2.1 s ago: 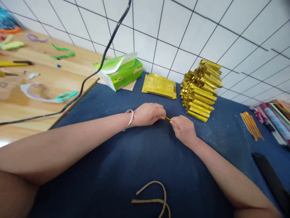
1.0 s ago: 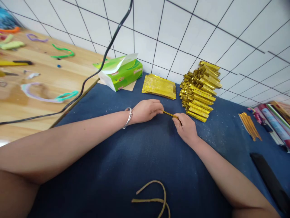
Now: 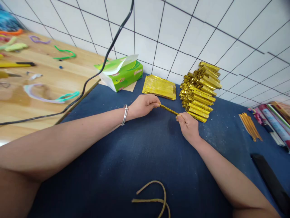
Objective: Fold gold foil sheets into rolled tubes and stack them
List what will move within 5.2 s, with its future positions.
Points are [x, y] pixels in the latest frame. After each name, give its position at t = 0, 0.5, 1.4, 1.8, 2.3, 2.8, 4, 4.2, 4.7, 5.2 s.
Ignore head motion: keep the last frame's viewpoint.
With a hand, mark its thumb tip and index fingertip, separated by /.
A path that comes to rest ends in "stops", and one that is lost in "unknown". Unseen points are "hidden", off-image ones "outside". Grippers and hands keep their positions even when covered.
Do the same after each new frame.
folded gold foil strip: [169, 110] [169, 108] [168, 117] [168, 121] [167, 124] [168, 119] [168, 114] [168, 116] [168, 109] [168, 108]
left hand: [159, 105]/[159, 106] [159, 103]/[156, 104] [163, 114]/[162, 116] [165, 121]/[165, 121] [166, 123]/[162, 123] [165, 118]/[163, 119] [161, 110]/[166, 112] [161, 112]/[165, 114] [162, 105]/[162, 105] [158, 101]/[159, 103]
right hand: [179, 117]/[177, 119] [179, 117]/[176, 119] [174, 121]/[172, 122] [169, 124]/[168, 123] [169, 126]/[169, 128] [171, 123]/[171, 123] [173, 121]/[171, 117] [173, 121]/[172, 120] [176, 118]/[174, 116] [177, 118]/[174, 112]

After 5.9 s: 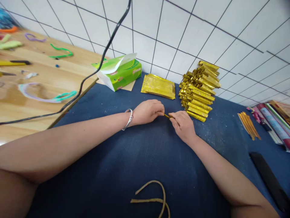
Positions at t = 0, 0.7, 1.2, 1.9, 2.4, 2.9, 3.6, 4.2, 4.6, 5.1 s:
folded gold foil strip: [166, 116] [166, 118] [166, 116] [166, 111] [166, 110] [165, 110] [165, 111] [165, 110] [167, 116] [167, 123]
left hand: [163, 113]/[162, 114] [164, 116]/[163, 117] [162, 112]/[162, 114] [156, 108]/[161, 108] [158, 106]/[158, 107] [156, 106]/[154, 106] [156, 108]/[151, 107] [158, 107]/[160, 102] [161, 113]/[159, 114] [165, 123]/[161, 124]
right hand: [171, 120]/[169, 115] [168, 122]/[170, 123] [171, 121]/[170, 119] [176, 118]/[171, 111] [177, 117]/[175, 116] [175, 117]/[175, 118] [175, 119]/[177, 121] [174, 118]/[175, 119] [171, 121]/[172, 118] [168, 125]/[169, 127]

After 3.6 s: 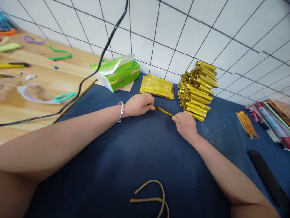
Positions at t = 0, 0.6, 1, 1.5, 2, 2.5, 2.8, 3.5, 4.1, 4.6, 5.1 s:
folded gold foil strip: [164, 111] [163, 110] [165, 116] [165, 123] [166, 117] [166, 111] [168, 111] [176, 113] [174, 117] [172, 113] [168, 109]
left hand: [154, 108]/[150, 107] [157, 107]/[158, 103] [160, 113]/[158, 114] [163, 123]/[160, 124] [162, 115]/[161, 116] [153, 109]/[162, 109] [155, 109]/[162, 108] [163, 118]/[167, 115] [166, 127]/[167, 123] [166, 121]/[165, 122] [164, 114]/[163, 115]
right hand: [173, 118]/[175, 120] [173, 118]/[173, 119] [170, 121]/[170, 118] [167, 125]/[168, 127] [170, 122]/[169, 119] [177, 118]/[171, 111] [176, 118]/[174, 108] [175, 117]/[175, 112] [171, 120]/[169, 117] [171, 116]/[168, 113] [169, 112]/[167, 111]

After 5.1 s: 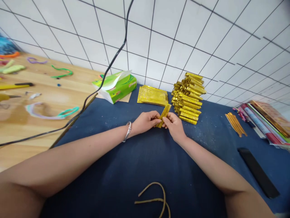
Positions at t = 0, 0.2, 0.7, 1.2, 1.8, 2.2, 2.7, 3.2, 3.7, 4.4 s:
folded gold foil strip: [163, 116] [161, 116] [159, 118] [158, 121] [158, 122] [159, 120] [158, 116] [160, 117] stops
left hand: [160, 121]/[160, 122] [160, 117]/[159, 114] [160, 115]/[160, 115] [159, 118]/[158, 115] [160, 115]/[161, 114] [161, 117]/[160, 115] [159, 117]/[158, 115] [161, 119]/[159, 115] [161, 119]/[159, 113] [159, 118]/[157, 111]
right hand: [164, 118]/[163, 118] [162, 119]/[161, 118] [160, 124]/[160, 126] [160, 126]/[160, 128] [158, 126]/[159, 129] [158, 125]/[160, 128] [157, 126]/[158, 128] [161, 123]/[159, 121] stops

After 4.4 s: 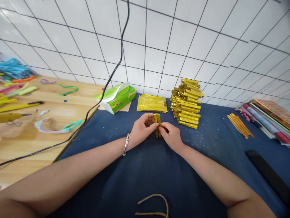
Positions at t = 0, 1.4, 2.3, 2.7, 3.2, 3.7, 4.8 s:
folded gold foil strip: [158, 125] [158, 123] [157, 123] [157, 123] [157, 123] [156, 124] [158, 115]
left hand: [157, 124]/[155, 118] [157, 124]/[154, 115] [155, 123]/[153, 120] [156, 123]/[154, 120] [155, 122]/[154, 120] [156, 123]/[157, 109] [151, 116]/[150, 110]
right hand: [161, 128]/[158, 127] [161, 129]/[162, 126] [162, 129]/[161, 125] [162, 129]/[160, 126] [161, 130]/[160, 126] [161, 131]/[159, 127] [167, 123]/[170, 116]

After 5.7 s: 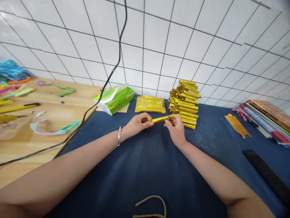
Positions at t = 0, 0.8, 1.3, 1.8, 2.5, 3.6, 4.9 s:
right hand: [167, 121]/[170, 118] [164, 123]/[166, 121] [164, 122]/[166, 121] [164, 123]/[166, 121] [163, 123]/[164, 121] [164, 123]/[164, 121] [162, 123]/[162, 122]

